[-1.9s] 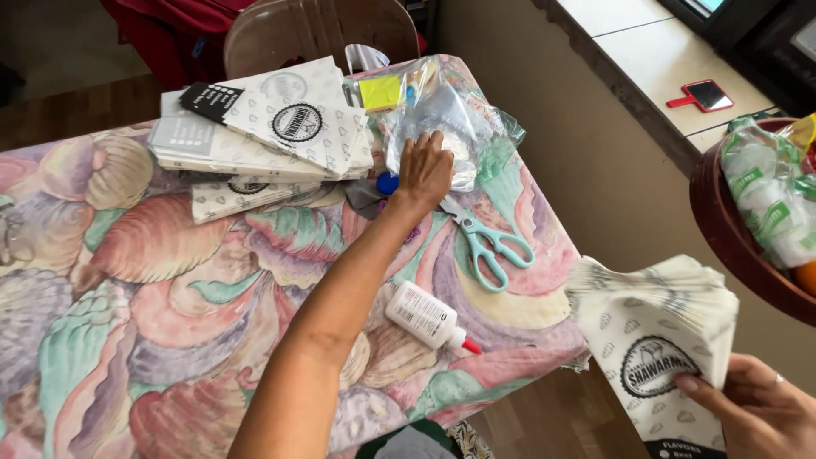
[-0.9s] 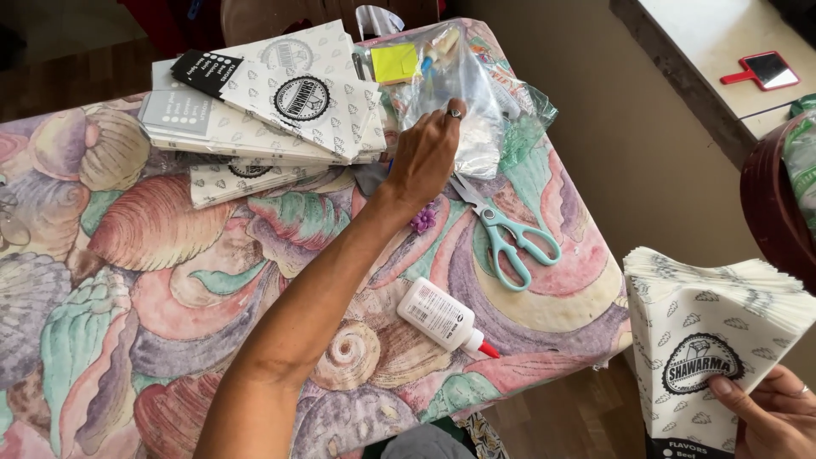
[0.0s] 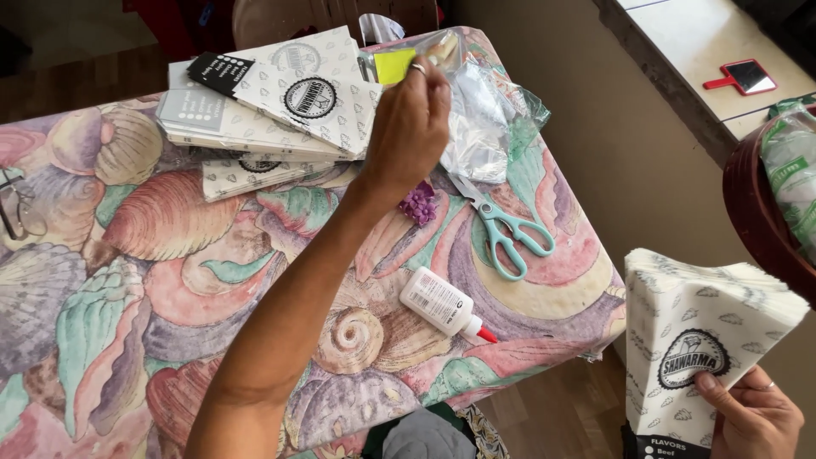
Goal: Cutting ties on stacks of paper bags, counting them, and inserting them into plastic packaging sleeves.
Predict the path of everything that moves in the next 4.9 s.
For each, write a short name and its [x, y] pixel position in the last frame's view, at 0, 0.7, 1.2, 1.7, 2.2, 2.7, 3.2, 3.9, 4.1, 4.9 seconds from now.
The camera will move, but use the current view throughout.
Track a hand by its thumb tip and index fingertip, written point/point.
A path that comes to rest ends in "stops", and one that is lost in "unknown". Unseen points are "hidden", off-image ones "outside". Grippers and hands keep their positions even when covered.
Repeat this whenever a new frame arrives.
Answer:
stack of shawarma paper bags: [694, 356] [605, 328] [567, 339] [474, 382] [370, 435] [415, 412] [378, 431] [352, 393] [337, 416] [371, 399]
clear plastic sleeve: [433, 70] [250, 287] [194, 322] [200, 350] [202, 404] [273, 413] [215, 406] [178, 415] [173, 414] [302, 322]
left hand: [440, 87]/[444, 95] [138, 323]/[125, 315] [283, 407]/[265, 372] [280, 391]/[288, 388] [317, 419]/[315, 420] [246, 434]/[215, 447] [264, 446]/[270, 373] outside/[249, 366] [251, 443]/[257, 366] outside/[309, 458]
right hand: [699, 376]/[714, 354] [637, 352]/[655, 371] [586, 356]/[601, 360] [457, 417]/[459, 368] [379, 421]/[375, 378] [397, 416]/[393, 404] [396, 432]/[388, 393] [375, 396]/[362, 373] [359, 414]/[339, 393] [374, 393]/[369, 354]

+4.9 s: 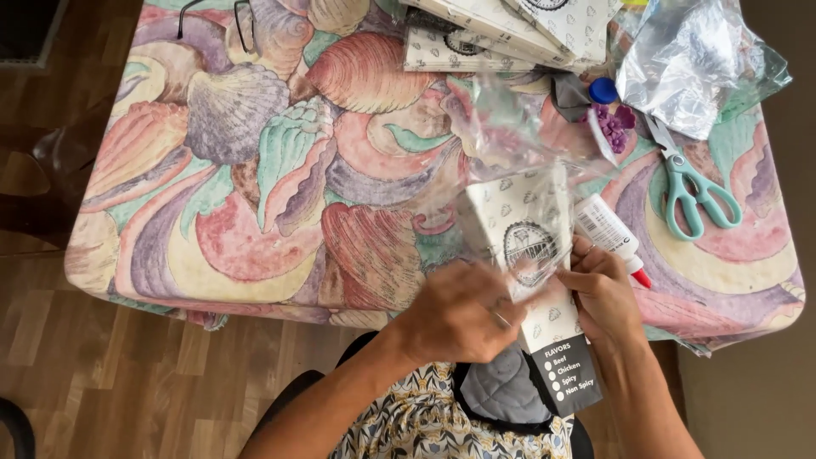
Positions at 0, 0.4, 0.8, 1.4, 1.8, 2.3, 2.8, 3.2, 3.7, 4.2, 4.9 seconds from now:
stack of shawarma paper bags: [535, 280] [545, 268] [550, 256] [532, 257] [494, 250] [513, 215] [561, 203] [552, 175] [558, 182] [550, 176] [554, 164]
clear plastic sleeve: [516, 185] [524, 180] [539, 177] [526, 195] [491, 188] [521, 182] [586, 157] [566, 156] [575, 166] [558, 160] [558, 153]
left hand: [510, 300]/[516, 290] [516, 223]/[468, 178] [531, 277]/[534, 282] [558, 268]/[454, 202] [604, 250]/[602, 250] [618, 274]/[616, 247] [573, 210]/[478, 109] [537, 203]/[507, 130] [543, 205]/[504, 129] [534, 211]/[481, 126] [528, 213]/[453, 127]
right hand: [544, 276]/[544, 242] [559, 264]/[568, 243] [561, 255]/[566, 246] [556, 264]/[563, 260] [531, 248]/[536, 233] [523, 248]/[527, 232] [527, 256]/[534, 238] [542, 264]/[553, 244] [639, 255]/[777, 137] [608, 212]/[582, 206] [550, 190]/[552, 174]

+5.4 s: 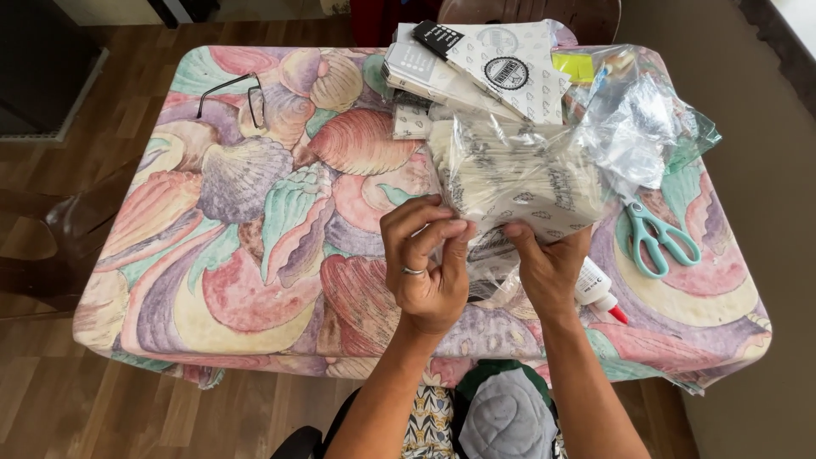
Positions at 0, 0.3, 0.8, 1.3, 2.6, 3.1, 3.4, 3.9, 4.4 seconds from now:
stack of shawarma paper bags: [516, 210] [515, 209] [510, 212] [505, 217] [507, 230] [504, 235] [464, 219] [465, 255] [447, 266]
clear plastic sleeve: [516, 204] [516, 206] [510, 205] [508, 208] [513, 224] [509, 230] [465, 213] [465, 251] [447, 263]
left hand: [470, 220]/[460, 221] [473, 234]/[478, 252] [508, 223]/[427, 147] [501, 228]/[430, 169] [508, 261]/[450, 187] [512, 265]/[475, 203] [461, 211]/[448, 192] [422, 256]/[357, 188] [431, 268]/[393, 261]
right hand: [508, 222]/[530, 194] [509, 225]/[531, 199] [499, 233]/[511, 211] [525, 237]/[553, 192] [564, 253]/[575, 192] [515, 245]/[501, 218] [486, 265]/[497, 247] [494, 260]/[497, 248] [472, 295]/[474, 245]

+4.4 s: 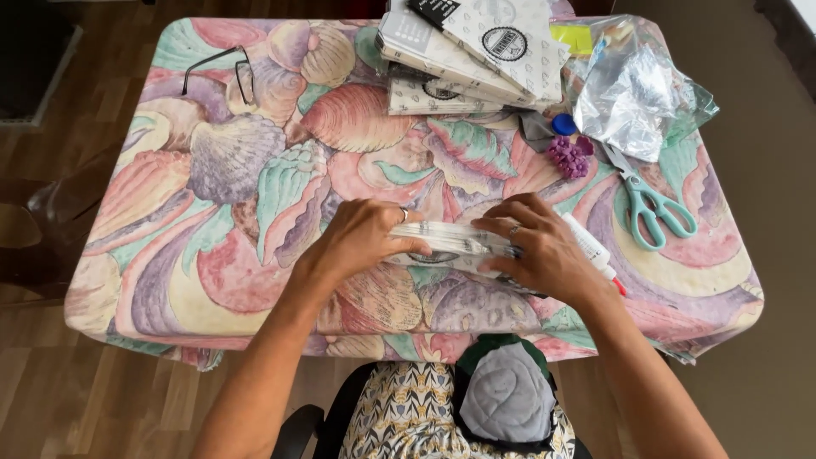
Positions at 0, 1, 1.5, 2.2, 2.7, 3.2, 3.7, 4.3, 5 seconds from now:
stack of shawarma paper bags: [449, 245] [427, 235] [415, 235] [463, 199] [460, 186] [458, 176] [443, 183] [447, 196] [479, 218]
clear plastic sleeve: [449, 242] [427, 235] [418, 235] [482, 192] [472, 175] [464, 172] [450, 179] [447, 193] [488, 210]
left hand: [432, 247]/[393, 241] [511, 247]/[509, 235] [515, 239]/[509, 243] [505, 163]/[503, 147] [487, 146]/[485, 141] [463, 139]/[470, 132] [449, 145]/[456, 134] [431, 136]/[433, 122] [486, 174]/[489, 154]
right hand: [475, 274]/[476, 222] [528, 233]/[538, 227] [514, 268]/[522, 197] [550, 204]/[564, 192] [507, 182]/[520, 179] [514, 156]/[514, 167] [500, 169]/[503, 174] [537, 177]/[556, 162] [575, 195]/[585, 187]

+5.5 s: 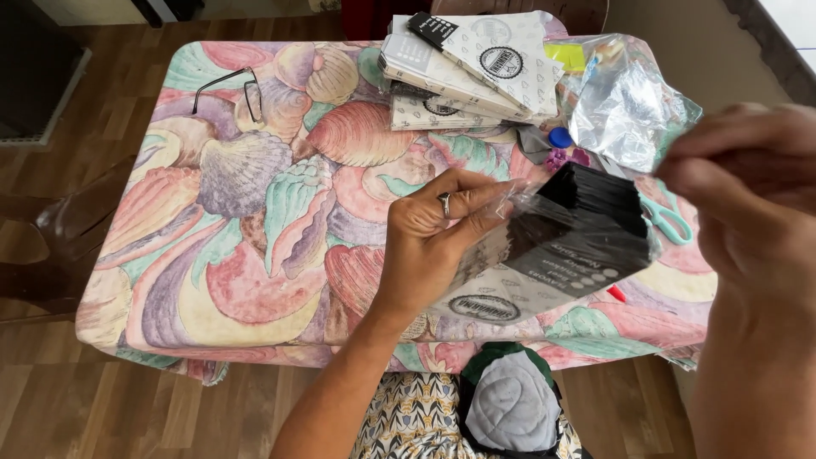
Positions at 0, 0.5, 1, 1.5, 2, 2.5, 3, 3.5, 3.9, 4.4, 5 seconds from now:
stack of shawarma paper bags: [529, 261] [525, 270] [528, 276] [558, 277] [541, 260] [541, 261] [466, 255] [450, 256] [450, 267] [453, 275] [424, 279]
clear plastic sleeve: [529, 252] [531, 260] [542, 264] [570, 261] [562, 236] [554, 239] [490, 242] [458, 247] [455, 255] [456, 258] [428, 265]
left hand: [507, 214]/[511, 188] [544, 232]/[561, 198] [541, 242]/[559, 203] [533, 219]/[547, 201] [535, 143]/[542, 159] [528, 121]/[537, 125] [469, 242]/[409, 111] [404, 277]/[387, 238] [396, 253]/[384, 242] [384, 252]/[381, 246] [344, 245]/[336, 263]
right hand: [671, 175]/[675, 153] [564, 234]/[554, 222] [605, 213]/[598, 207] [654, 217]/[654, 193] [685, 232]/[636, 234] [555, 371]/[623, 179] [539, 260]/[560, 242] [513, 273]/[526, 238] [531, 249]/[528, 257] [529, 248]/[531, 253] [500, 248]/[506, 262]

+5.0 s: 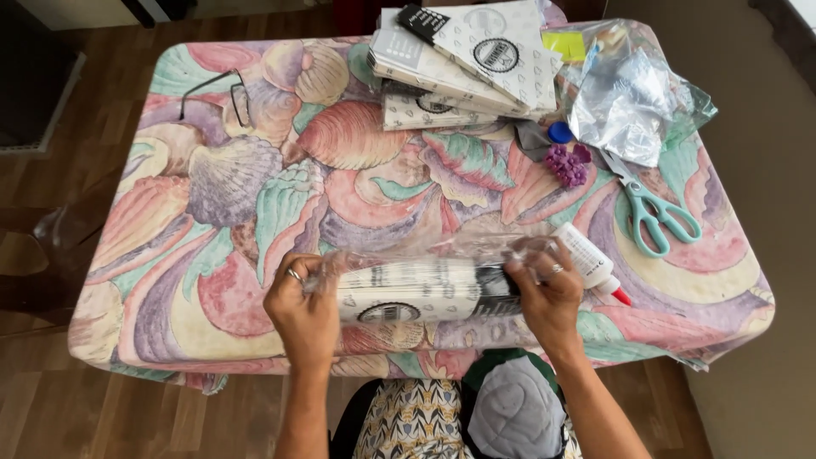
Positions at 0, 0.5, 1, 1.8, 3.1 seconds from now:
stack of shawarma paper bags: [427, 291] [396, 279] [407, 272] stops
clear plastic sleeve: [431, 277] [399, 256] [418, 243] stops
left hand: [343, 257]/[335, 276] [335, 230]/[321, 241] [343, 163]/[315, 190] [405, 41]/[376, 63] [409, 39]/[389, 61]
right hand: [506, 256]/[512, 270] [453, 219]/[481, 238] [518, 140]/[527, 138] [528, 64]/[555, 88] [533, 47]/[540, 70]

